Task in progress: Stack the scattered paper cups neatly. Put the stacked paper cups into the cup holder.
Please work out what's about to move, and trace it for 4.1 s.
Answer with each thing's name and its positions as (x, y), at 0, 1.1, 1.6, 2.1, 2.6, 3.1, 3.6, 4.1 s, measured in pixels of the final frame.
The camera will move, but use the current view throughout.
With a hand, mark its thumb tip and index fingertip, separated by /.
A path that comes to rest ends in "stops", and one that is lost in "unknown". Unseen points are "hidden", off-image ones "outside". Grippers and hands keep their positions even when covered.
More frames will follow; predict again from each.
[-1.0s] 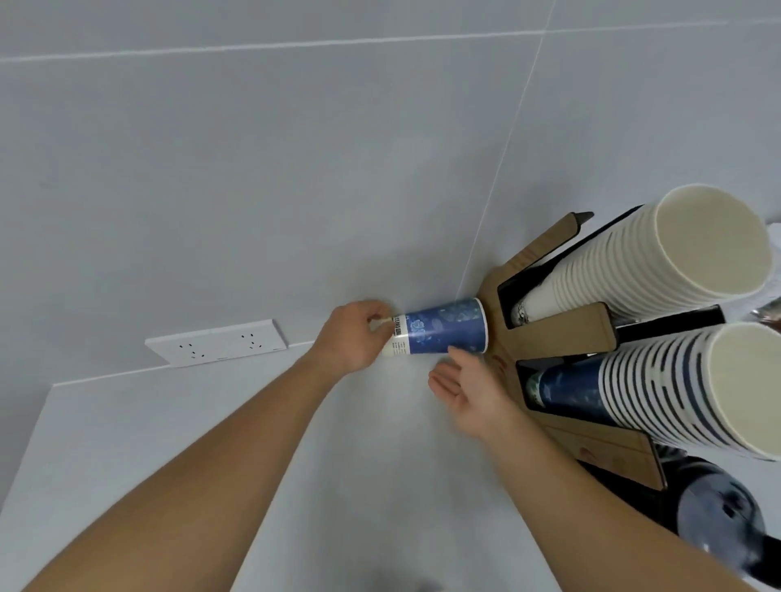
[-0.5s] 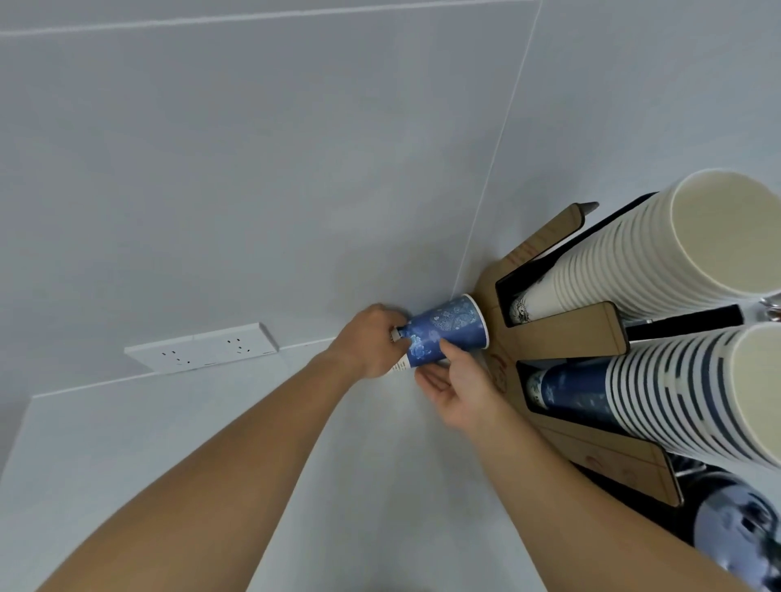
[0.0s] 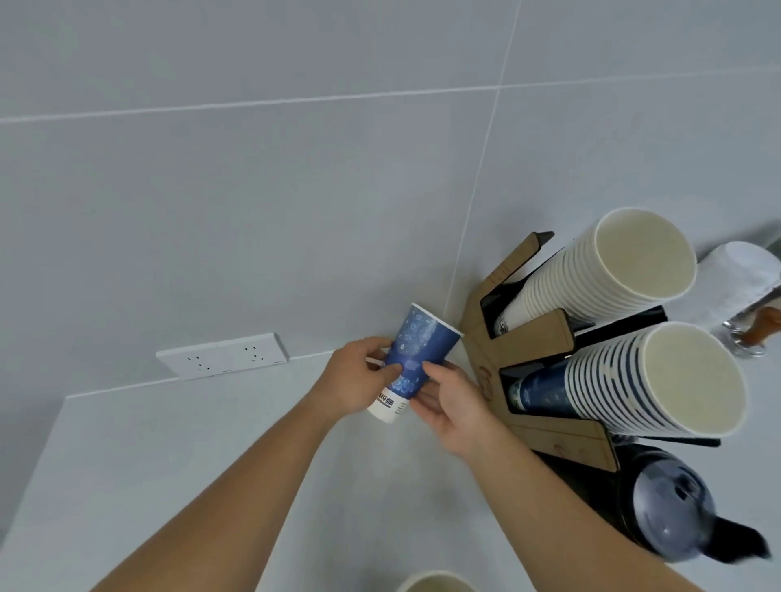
blue patterned paper cup: (412, 363) outside outside outside outside outside hidden outside
short stack of blue paper cups: (436, 583) (436, 583) (436, 583) (436, 583) (428, 587) (435, 555) (701, 420) outside
left hand: (398, 366)/(397, 342) outside outside outside outside outside unknown
right hand: (415, 365)/(410, 357) outside outside outside outside outside unknown

